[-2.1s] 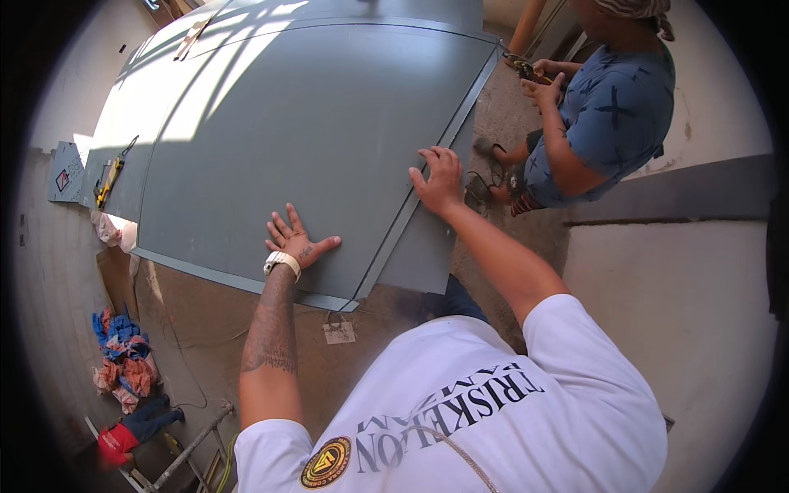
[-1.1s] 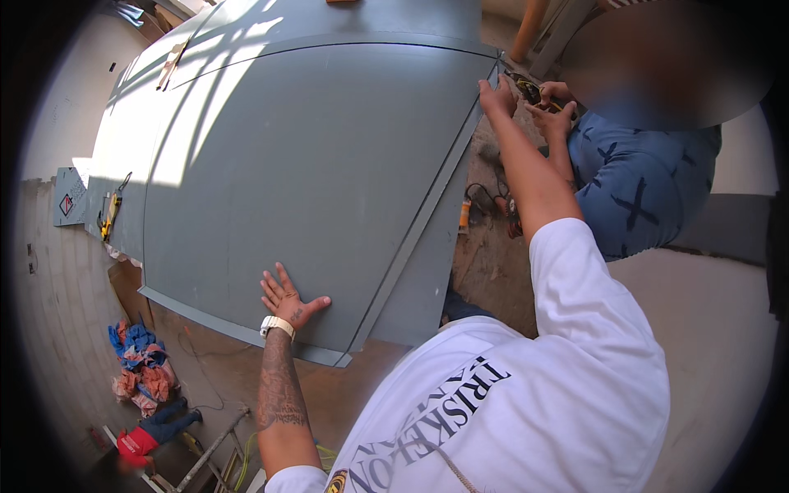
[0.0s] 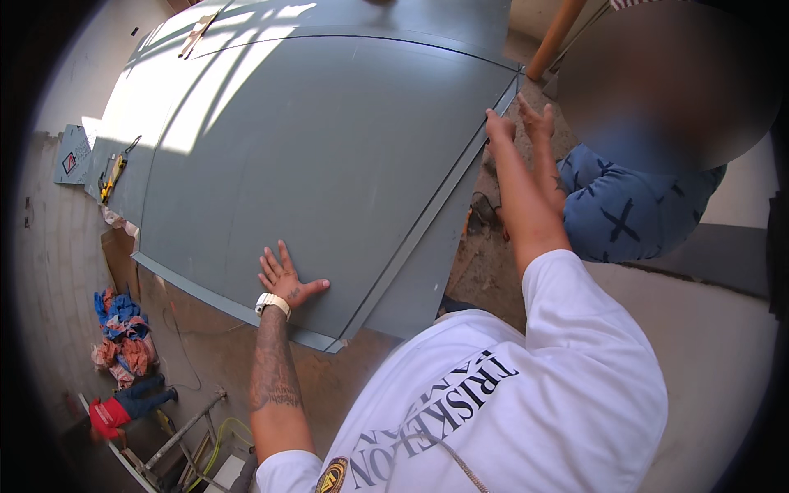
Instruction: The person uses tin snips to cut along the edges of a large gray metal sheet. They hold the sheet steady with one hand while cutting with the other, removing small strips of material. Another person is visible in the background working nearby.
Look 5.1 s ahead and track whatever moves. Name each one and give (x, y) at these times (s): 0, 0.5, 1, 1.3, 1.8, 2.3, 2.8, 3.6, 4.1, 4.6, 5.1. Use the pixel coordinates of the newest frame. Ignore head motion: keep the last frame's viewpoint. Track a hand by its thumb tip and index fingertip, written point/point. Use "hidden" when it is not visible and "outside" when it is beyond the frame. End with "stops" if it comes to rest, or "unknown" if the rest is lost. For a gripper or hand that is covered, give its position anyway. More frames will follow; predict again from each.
large gray metal sheet: (308, 154) (306, 158) (300, 159) (299, 162) (298, 166) stops
right hand: (486, 111)/(497, 122) (485, 112)/(493, 125) (438, 177)/(474, 161) (434, 182)/(464, 161) stops

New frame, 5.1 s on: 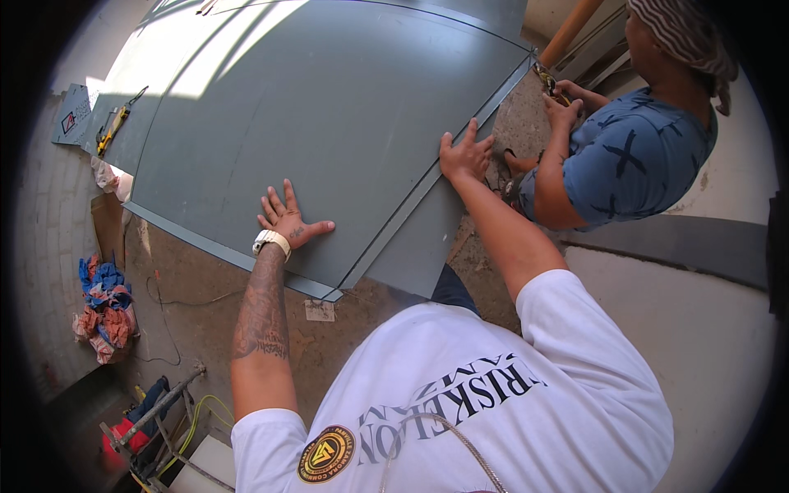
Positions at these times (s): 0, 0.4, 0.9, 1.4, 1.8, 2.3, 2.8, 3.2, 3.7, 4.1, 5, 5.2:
large gray metal sheet: (316, 113) (317, 113) (318, 114) (317, 114) (317, 113) (317, 113) (316, 112) (314, 114) (314, 116) (316, 117) (321, 140) (320, 139)

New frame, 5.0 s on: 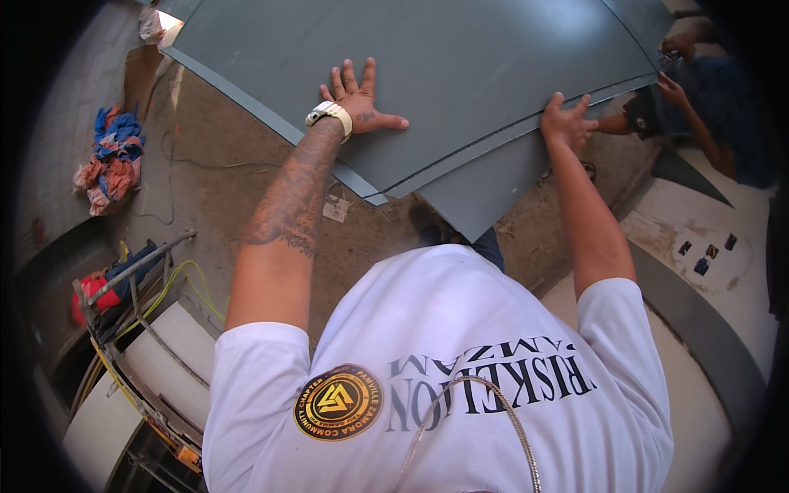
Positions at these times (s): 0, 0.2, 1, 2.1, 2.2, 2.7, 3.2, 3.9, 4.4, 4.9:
large gray metal sheet: (419, 37) (419, 37) (417, 34) (417, 37) (417, 37) (417, 34) (416, 22) (426, 19) (424, 14) (423, 7)

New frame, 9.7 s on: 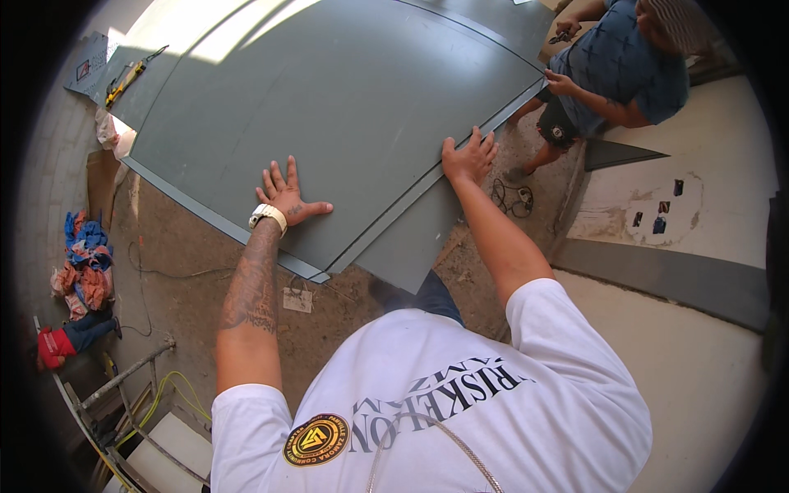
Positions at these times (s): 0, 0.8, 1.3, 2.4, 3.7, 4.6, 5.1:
large gray metal sheet: (328, 101) (323, 115) (348, 115) (369, 106) (334, 109) (338, 111) (353, 85)
left hand: (330, 212)/(288, 158) (331, 177)/(288, 161) (421, 195)/(392, 168) (410, 197)/(391, 179) (394, 209)/(372, 186) (343, 253)/(316, 222) (331, 254)/(306, 224)
right hand: (451, 141)/(479, 128) (454, 160)/(428, 125) (455, 158)/(431, 127) (450, 160)/(432, 132) (422, 169)/(406, 145) (422, 169)/(409, 148) (434, 151)/(420, 120)

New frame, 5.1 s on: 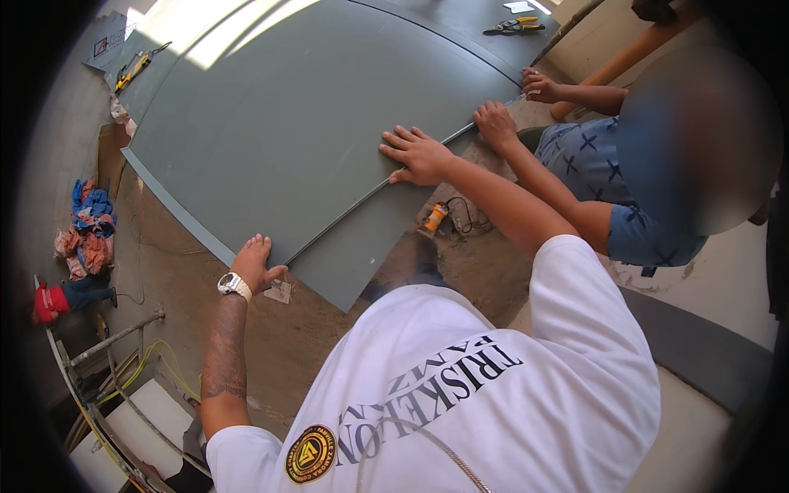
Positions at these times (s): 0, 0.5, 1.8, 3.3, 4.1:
large gray metal sheet: (314, 108) (311, 105) (324, 106) (300, 141) (295, 137)
left hand: (283, 269)/(266, 238) (352, 215)/(329, 180) (354, 217)/(335, 193) (331, 248)/(301, 215) (332, 247)/(305, 217)
right hand: (389, 181)/(382, 145) (383, 186)/(379, 151) (376, 179)/(375, 147) (355, 184)/(355, 166) (359, 185)/(358, 167)

